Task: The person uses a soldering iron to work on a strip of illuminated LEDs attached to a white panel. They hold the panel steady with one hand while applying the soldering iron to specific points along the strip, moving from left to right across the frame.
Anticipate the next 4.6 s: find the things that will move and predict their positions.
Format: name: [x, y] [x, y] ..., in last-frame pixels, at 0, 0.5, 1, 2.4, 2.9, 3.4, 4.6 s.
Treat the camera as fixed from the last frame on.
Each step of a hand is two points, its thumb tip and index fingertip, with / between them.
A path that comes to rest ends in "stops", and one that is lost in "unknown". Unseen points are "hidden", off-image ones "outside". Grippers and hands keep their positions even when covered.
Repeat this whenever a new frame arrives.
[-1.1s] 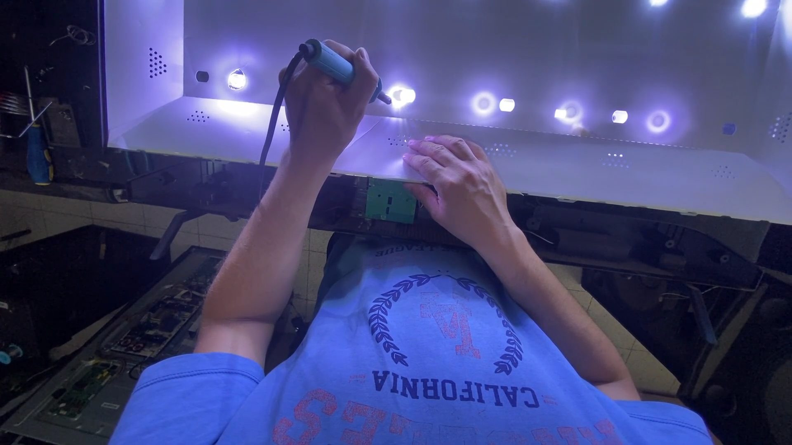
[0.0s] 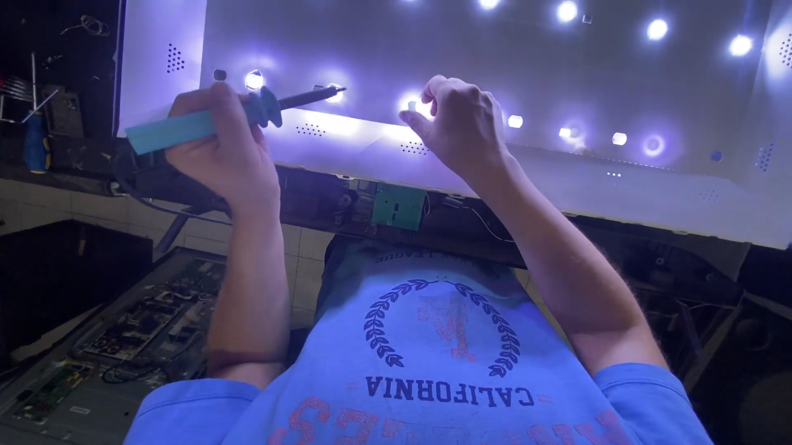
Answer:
light blue soldering iron: [229, 119] [192, 212] [337, 166] outside outside [292, 273] [470, 71]
small round LED lens: [412, 108] [421, 105] [420, 106] [65, 51] [24, 65] hidden hidden
left hand: [221, 83]/[230, 98] [166, 194]/[190, 206] [357, 161]/[348, 147] outside outside [321, 283]/[287, 259] [493, 61]/[477, 78]
right hand: [405, 114]/[426, 103] [424, 100]/[430, 102] [422, 101]/[428, 105] [85, 33]/[91, 50] [90, 22]/[107, 28] [411, 176]/[422, 141] [462, 195]/[472, 146]

